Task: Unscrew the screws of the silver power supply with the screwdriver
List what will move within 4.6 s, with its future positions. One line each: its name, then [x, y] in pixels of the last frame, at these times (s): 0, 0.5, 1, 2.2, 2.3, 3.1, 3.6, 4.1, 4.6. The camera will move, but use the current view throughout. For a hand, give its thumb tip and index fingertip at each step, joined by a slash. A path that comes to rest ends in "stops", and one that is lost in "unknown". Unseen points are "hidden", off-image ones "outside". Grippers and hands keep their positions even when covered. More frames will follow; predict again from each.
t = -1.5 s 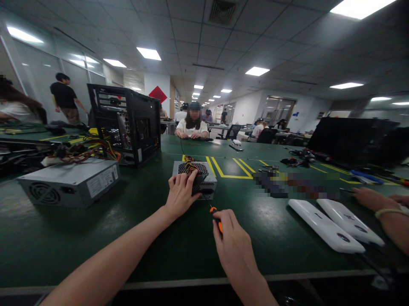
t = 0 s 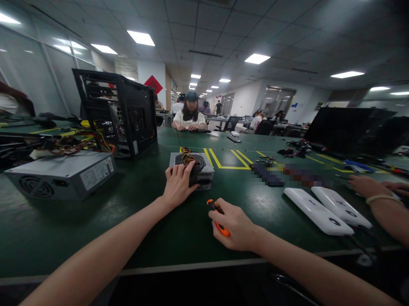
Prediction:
right hand: [214, 224]/[211, 222] [206, 224]/[208, 219] [207, 219]/[206, 214] [202, 232]/[204, 217] [202, 227]/[202, 212] [211, 223]/[203, 210] [207, 222]/[204, 213] [201, 225]/[202, 213] [203, 220]/[202, 210]

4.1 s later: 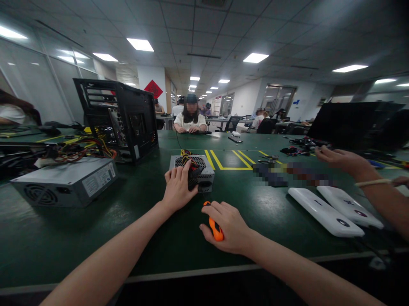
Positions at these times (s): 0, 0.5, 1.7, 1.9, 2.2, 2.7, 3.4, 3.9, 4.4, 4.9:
right hand: [203, 229]/[203, 217] [204, 225]/[203, 214] [209, 226]/[207, 220] [204, 225]/[204, 214] [209, 227]/[207, 222] [208, 226]/[206, 219] [206, 228]/[205, 220] [208, 228]/[205, 219] [206, 224]/[203, 214] [209, 221]/[205, 213]

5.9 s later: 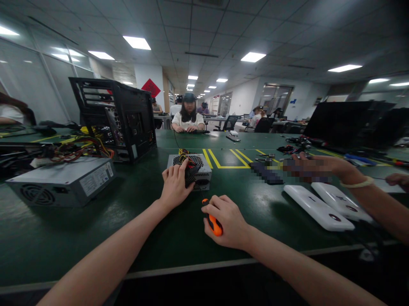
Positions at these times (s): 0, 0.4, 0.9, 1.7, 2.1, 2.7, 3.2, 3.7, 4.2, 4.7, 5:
right hand: [206, 223]/[203, 213] [205, 219]/[203, 210] [205, 220]/[203, 210] [208, 221]/[204, 215] [205, 220]/[203, 210] [206, 222]/[204, 214] [206, 221]/[204, 213] [203, 221]/[204, 215] [207, 214]/[208, 211] [214, 214]/[209, 212] [208, 212]/[211, 204]

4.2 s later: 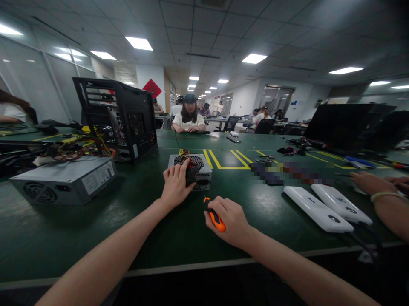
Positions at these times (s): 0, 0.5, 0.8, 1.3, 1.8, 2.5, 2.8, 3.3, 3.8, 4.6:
right hand: [208, 213]/[208, 210] [214, 214]/[209, 212] [208, 212]/[212, 203] [211, 222]/[202, 217] [209, 219]/[203, 215] [206, 219]/[203, 208] [210, 219]/[203, 210] stops

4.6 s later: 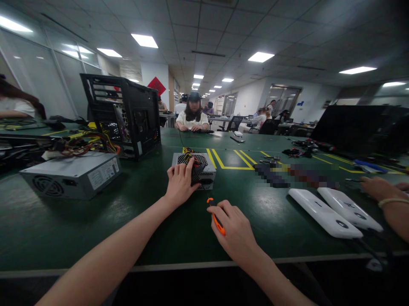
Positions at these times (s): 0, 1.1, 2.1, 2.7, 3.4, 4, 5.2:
orange and black screwdriver: [211, 204] [212, 203] [210, 204] [210, 204] [214, 202] [216, 199] [217, 198]
right hand: [216, 218]/[208, 211] [217, 216]/[210, 209] [209, 218]/[207, 209] [217, 220]/[207, 213] [217, 213]/[213, 204] [218, 206]/[216, 200] [218, 205]/[218, 200]

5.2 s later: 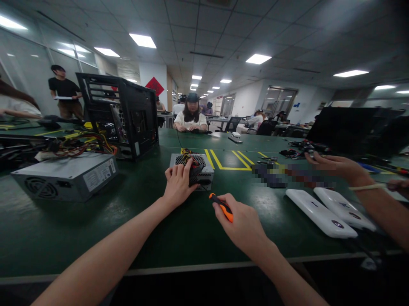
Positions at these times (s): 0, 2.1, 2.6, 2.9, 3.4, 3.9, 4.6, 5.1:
orange and black screwdriver: [215, 199] [216, 205] [215, 203] [216, 203] [208, 204] [214, 202] [212, 205] [215, 201]
left hand: [197, 183]/[191, 160] [199, 186]/[202, 188] unknown
right hand: [216, 206]/[216, 201] [221, 214]/[217, 205] [219, 214]/[215, 204] [220, 213]/[216, 204] [212, 215]/[207, 208] [215, 209]/[215, 200] [213, 213]/[212, 204] [218, 206]/[217, 202]

